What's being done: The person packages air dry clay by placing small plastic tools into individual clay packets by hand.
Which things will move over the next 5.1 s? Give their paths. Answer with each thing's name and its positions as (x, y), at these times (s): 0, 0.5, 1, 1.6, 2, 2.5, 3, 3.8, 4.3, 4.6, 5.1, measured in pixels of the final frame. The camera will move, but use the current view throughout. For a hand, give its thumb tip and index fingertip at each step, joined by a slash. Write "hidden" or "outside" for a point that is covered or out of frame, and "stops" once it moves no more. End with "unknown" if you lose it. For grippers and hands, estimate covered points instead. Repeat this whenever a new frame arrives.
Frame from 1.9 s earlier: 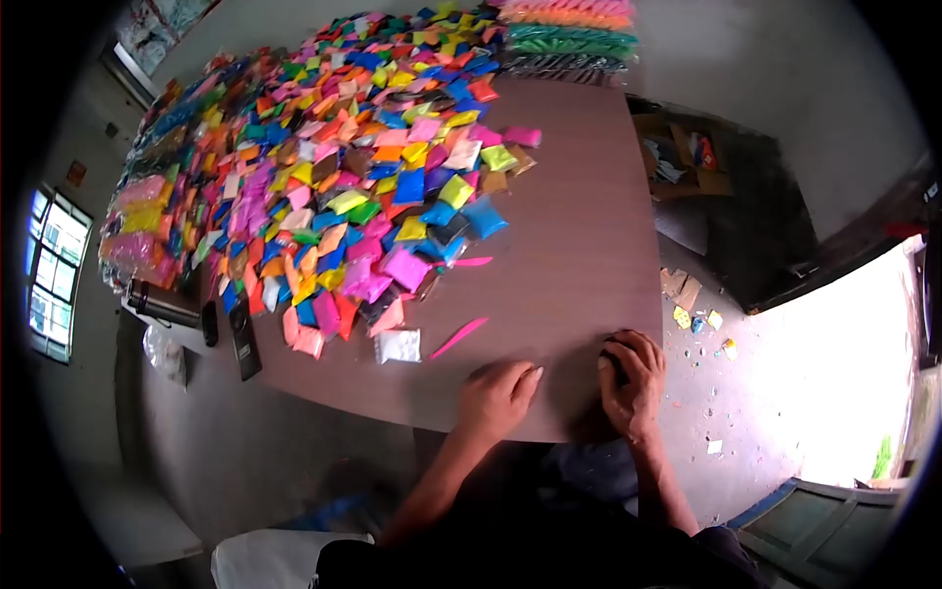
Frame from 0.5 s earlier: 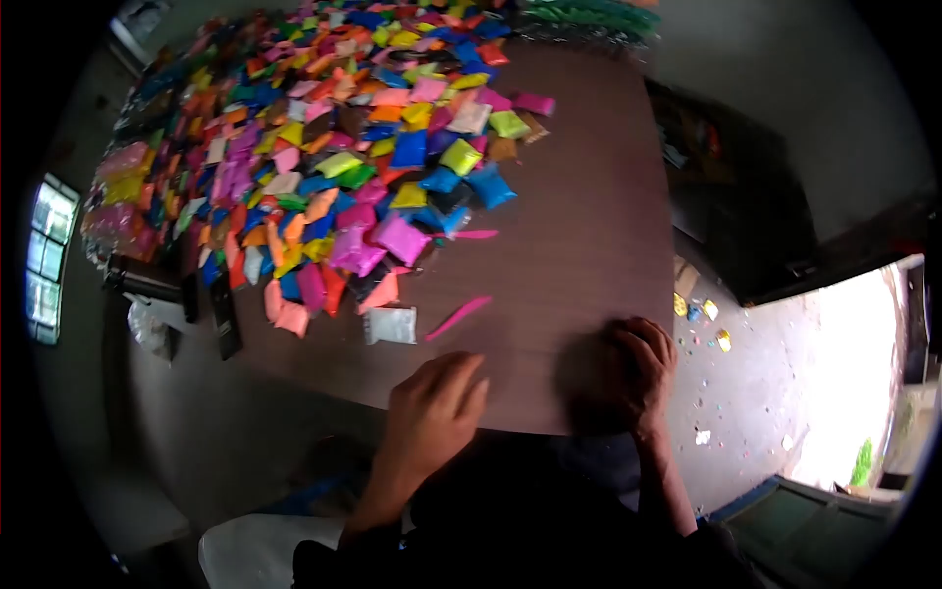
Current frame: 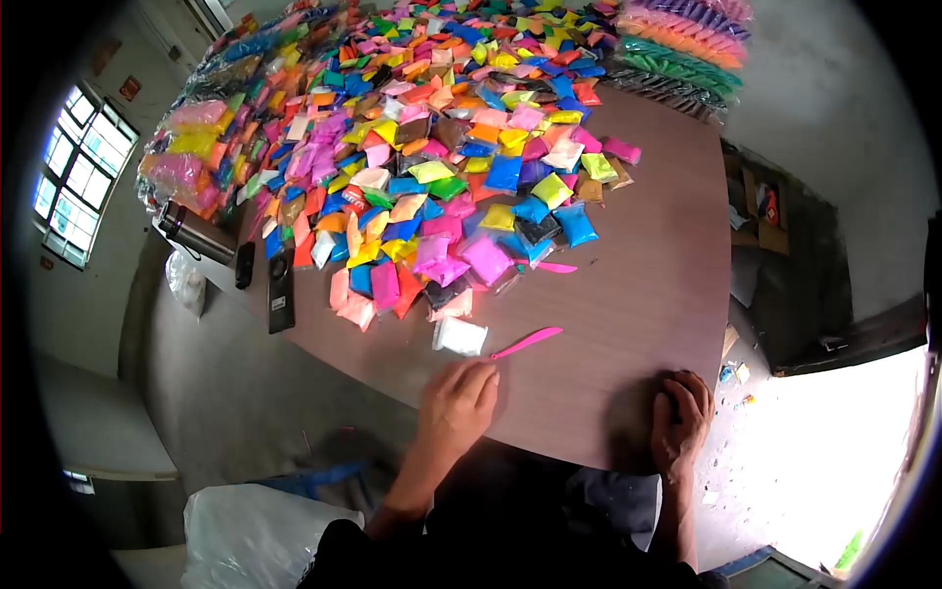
pink clay packet: (431, 256) (432, 254) (610, 371) (615, 378) (607, 383) (602, 393) (605, 382) (619, 364) (605, 310) (618, 255) (609, 285)
left hand: (493, 377)/(491, 368) (435, 274)/(422, 250) (585, 395)/(599, 378) (609, 390)/(604, 387) (618, 392)/(612, 386) (614, 391)/(609, 383) (612, 381)/(607, 383) (623, 388)/(612, 386) (600, 365)/(596, 353) (611, 357)/(601, 341) (621, 385)/(618, 356)
right hand: (664, 399)/(669, 385) (666, 401)/(671, 386) (626, 379)/(622, 363) (632, 378)/(631, 361) (626, 383)/(624, 376) (621, 385)/(617, 378) (625, 385)/(622, 385) (637, 368)/(630, 363) (626, 294)/(619, 302) (635, 249)/(630, 265) (617, 268)/(614, 260)

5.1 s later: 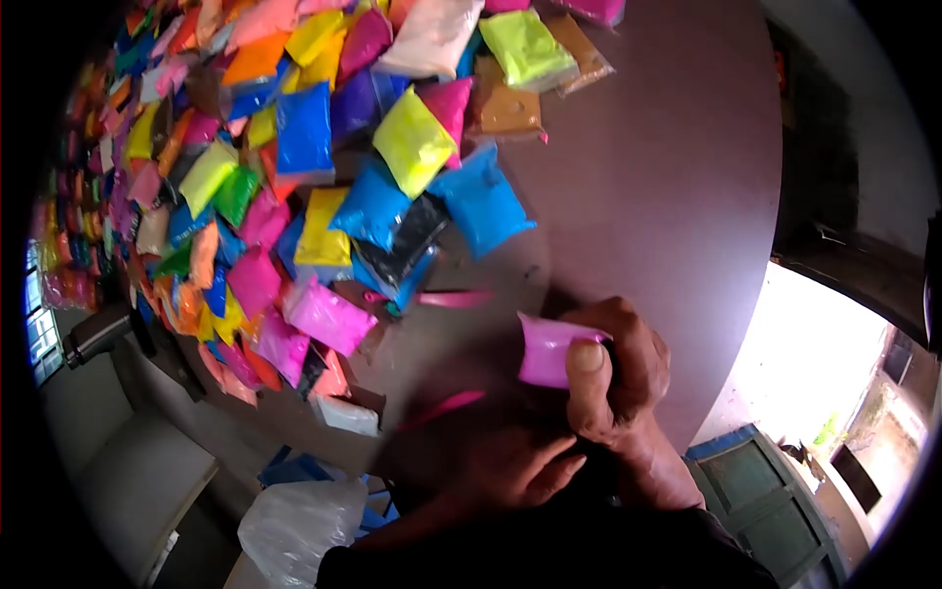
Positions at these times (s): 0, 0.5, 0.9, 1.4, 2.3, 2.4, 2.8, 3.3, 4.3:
pink clay packet: (558, 352) (547, 356) (525, 407) (428, 523) (429, 530) (431, 520) (431, 491) (486, 483) (532, 488)
left hand: (577, 459)/(574, 432) (576, 459)/(585, 428) (578, 464)/(572, 441) (418, 522)/(423, 507) (397, 546)/(404, 531) (402, 535)/(409, 515) (423, 499)/(428, 480) (496, 494)/(496, 478) (513, 481)/(516, 473)
right hand: (573, 339)/(569, 321) (563, 340)/(560, 332) (550, 388)/(542, 374) (431, 529)/(416, 517) (423, 515)/(411, 493) (423, 512)/(413, 491) (425, 490)/(424, 476) (506, 476)/(496, 463) (536, 485)/(539, 466)

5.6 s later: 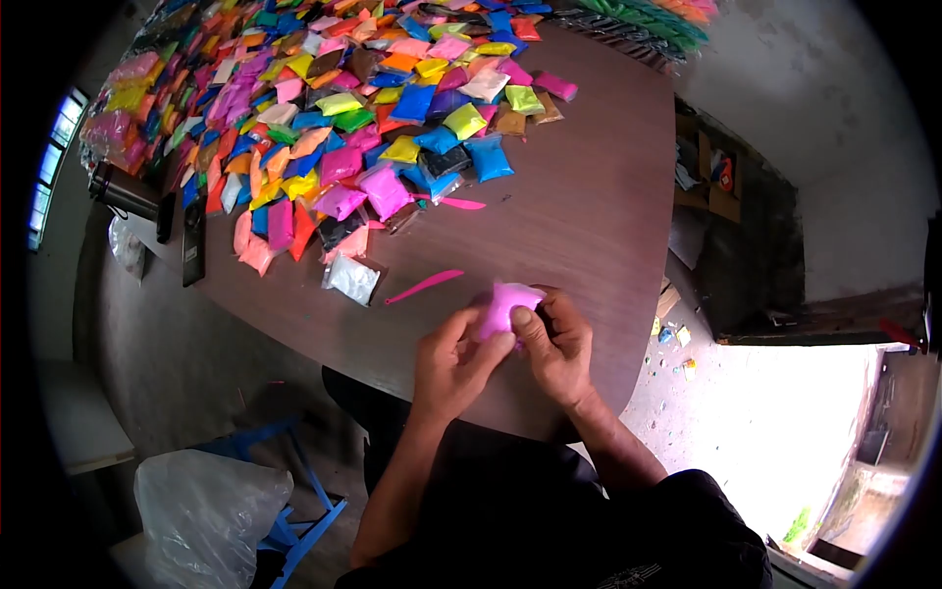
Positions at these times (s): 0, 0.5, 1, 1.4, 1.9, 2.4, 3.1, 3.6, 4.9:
pink clay packet: (509, 311) (496, 319) (497, 323) (496, 327) (496, 333) (488, 344) (488, 329) (498, 321) (491, 337)
left hand: (502, 330)/(497, 312) (498, 342)/(488, 321) (499, 338)/(489, 330) (499, 336)/(498, 322) (491, 331)/(488, 319) (479, 325)/(482, 320) (479, 331)/(483, 324) (488, 331)/(490, 327) (489, 331)/(487, 326)
right hand: (517, 311)/(516, 295) (516, 312)/(514, 302) (517, 315)/(512, 303) (514, 319)/(510, 310) (503, 327)/(503, 315) (493, 335)/(496, 328) (494, 328)/(492, 311) (508, 316)/(507, 301) (500, 326)/(500, 322)

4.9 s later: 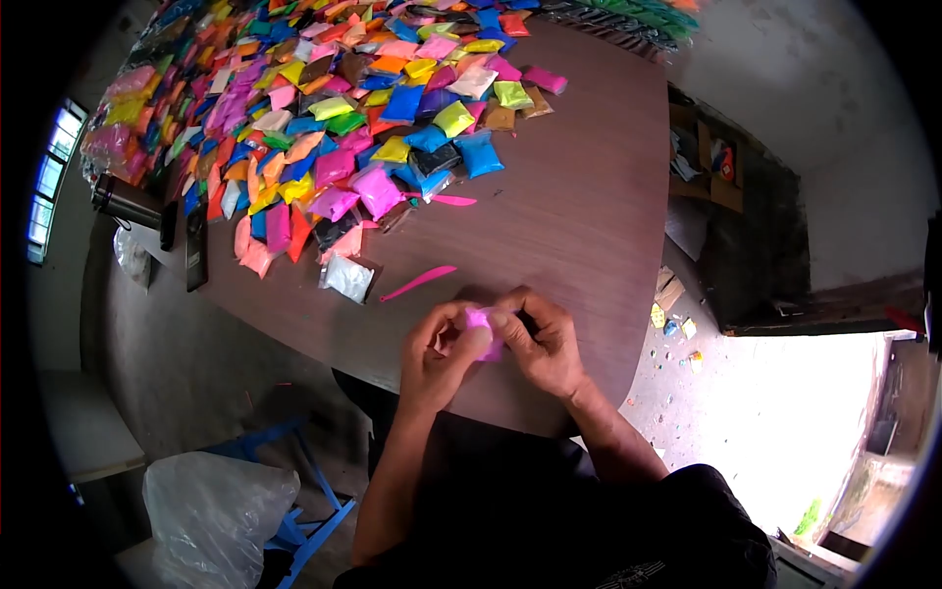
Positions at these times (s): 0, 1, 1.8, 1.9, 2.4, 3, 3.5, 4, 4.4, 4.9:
pink clay packet: (483, 331) (483, 322) (488, 314) (485, 317) (484, 327) (486, 317) (478, 320) (484, 295) stops
left hand: (480, 325)/(478, 320) (482, 324)/(481, 323) (484, 329)/(485, 319) (480, 333)/(481, 321) (479, 332)/(476, 327) (477, 351)/(456, 311) (473, 321)/(464, 318) (475, 291)/(470, 284) (475, 294)/(468, 287) (472, 311)/(460, 306)
right hand: (491, 320)/(491, 316) (488, 318)/(487, 311) (494, 314)/(490, 298) (491, 317)/(488, 302) (488, 320)/(486, 309) (492, 316)/(492, 311) (483, 310)/(481, 301) (491, 290)/(485, 279) (487, 290)/(484, 276) (487, 296)/(482, 285)

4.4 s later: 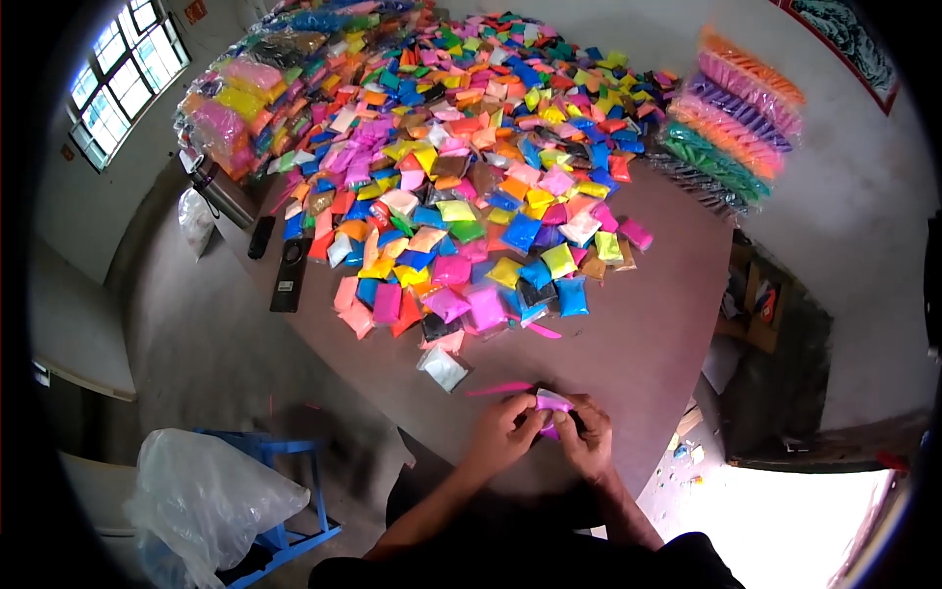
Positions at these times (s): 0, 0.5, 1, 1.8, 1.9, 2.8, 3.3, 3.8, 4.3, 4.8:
pink clay packet: (552, 411) (550, 415) (544, 418) (543, 424) (545, 420) (542, 422) (540, 432) stops
pink plastic clay knife: (500, 389) (500, 389) (500, 389) (500, 389) (500, 389) (500, 389) (500, 389) (511, 388) (523, 407) (543, 406)
left hand: (546, 412)/(540, 404) (542, 425)/(532, 418) (537, 421)/(536, 415) (536, 410)/(536, 405) (540, 412)/(540, 405) (535, 422)/(533, 410) (535, 423)/(533, 417) (509, 397)/(506, 389) (520, 409)/(514, 405) (543, 405)/(536, 404)
right hand: (557, 412)/(557, 401) (556, 417)/(553, 407) (551, 420)/(545, 413) (547, 418)/(547, 406) (550, 417)/(551, 405) (550, 419)/(551, 407) (549, 427)/(550, 413) (549, 455)/(556, 435) (545, 457)/(542, 439) (545, 458)/(544, 441)

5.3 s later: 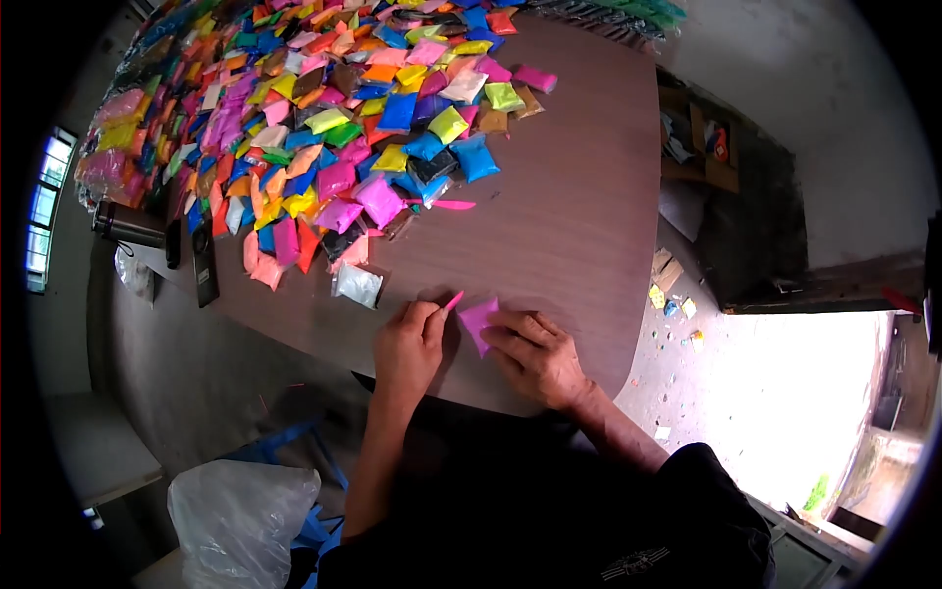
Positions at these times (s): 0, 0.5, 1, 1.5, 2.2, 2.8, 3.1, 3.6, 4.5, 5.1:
pink plastic clay knife: (446, 308) (448, 315) (494, 300) (476, 300) (458, 311) (455, 311) (453, 311) (442, 321) (426, 327) hidden
left hand: (444, 312)/(436, 312) (443, 319)/(436, 318) (485, 292)/(478, 293) (471, 300)/(464, 299) (453, 312)/(445, 313) (466, 332)/(455, 332) (448, 314)/(439, 313) (442, 331)/(431, 330) (423, 336)/(413, 334) (452, 340)/(446, 335)
right hand: (500, 350)/(490, 333) (499, 351)/(489, 332) (500, 351)/(489, 333) (500, 351)/(488, 335) (495, 355)/(491, 335) (491, 344)/(492, 322) (497, 343)/(495, 321) (493, 336)/(486, 312) (491, 333)/(488, 316) (493, 351)/(482, 332)

